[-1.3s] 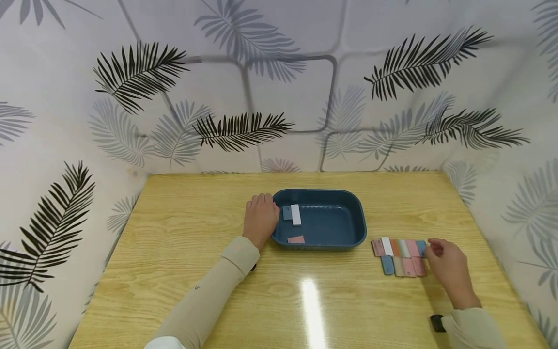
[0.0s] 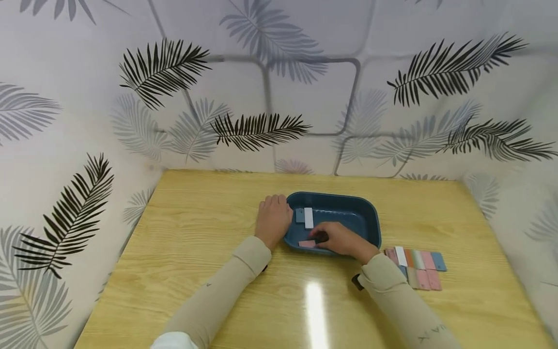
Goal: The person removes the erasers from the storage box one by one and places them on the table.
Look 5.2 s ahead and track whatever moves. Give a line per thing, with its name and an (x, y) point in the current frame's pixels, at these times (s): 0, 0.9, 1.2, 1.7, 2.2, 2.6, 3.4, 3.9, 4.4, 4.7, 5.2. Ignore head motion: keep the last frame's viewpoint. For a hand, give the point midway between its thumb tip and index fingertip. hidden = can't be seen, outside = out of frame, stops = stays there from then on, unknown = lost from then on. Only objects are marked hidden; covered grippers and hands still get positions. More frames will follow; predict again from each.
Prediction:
pink eraser: (307, 243) (309, 241) (309, 242) (332, 232) (393, 243) (448, 268) (446, 279) stops
right hand: (311, 236) (310, 235) (309, 237) (332, 231) (388, 241) (436, 264) (439, 274) (394, 236) (315, 217) (302, 214) (299, 211)

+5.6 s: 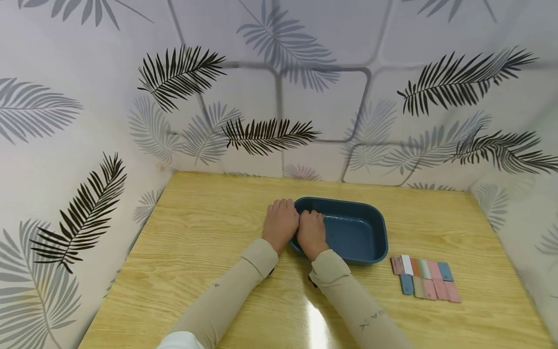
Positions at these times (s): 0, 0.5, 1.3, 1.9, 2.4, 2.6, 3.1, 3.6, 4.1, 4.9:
blue eraser: hidden hidden (330, 226) (395, 262) (399, 281) stops
right hand: (301, 216) (300, 217) (328, 223) (386, 254) (392, 272) (391, 272) (388, 272) (389, 272) (389, 272) (385, 261)

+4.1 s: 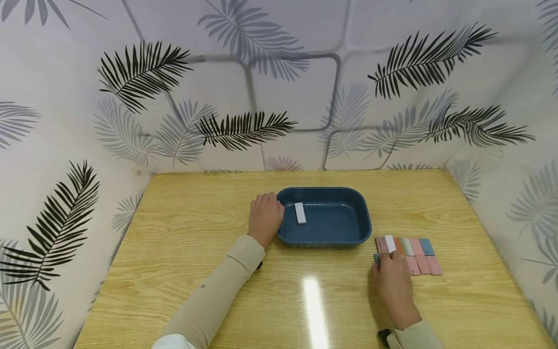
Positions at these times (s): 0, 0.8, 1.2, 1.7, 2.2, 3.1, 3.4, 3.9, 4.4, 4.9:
white eraser: (300, 213) (300, 213) (300, 213) (300, 215) (299, 211) (314, 204) (346, 205) (390, 231) (372, 241) hidden
right hand: (372, 254) (367, 245) (334, 222) (304, 216) (299, 215) (314, 205) (344, 206) (383, 229) (367, 239) unknown

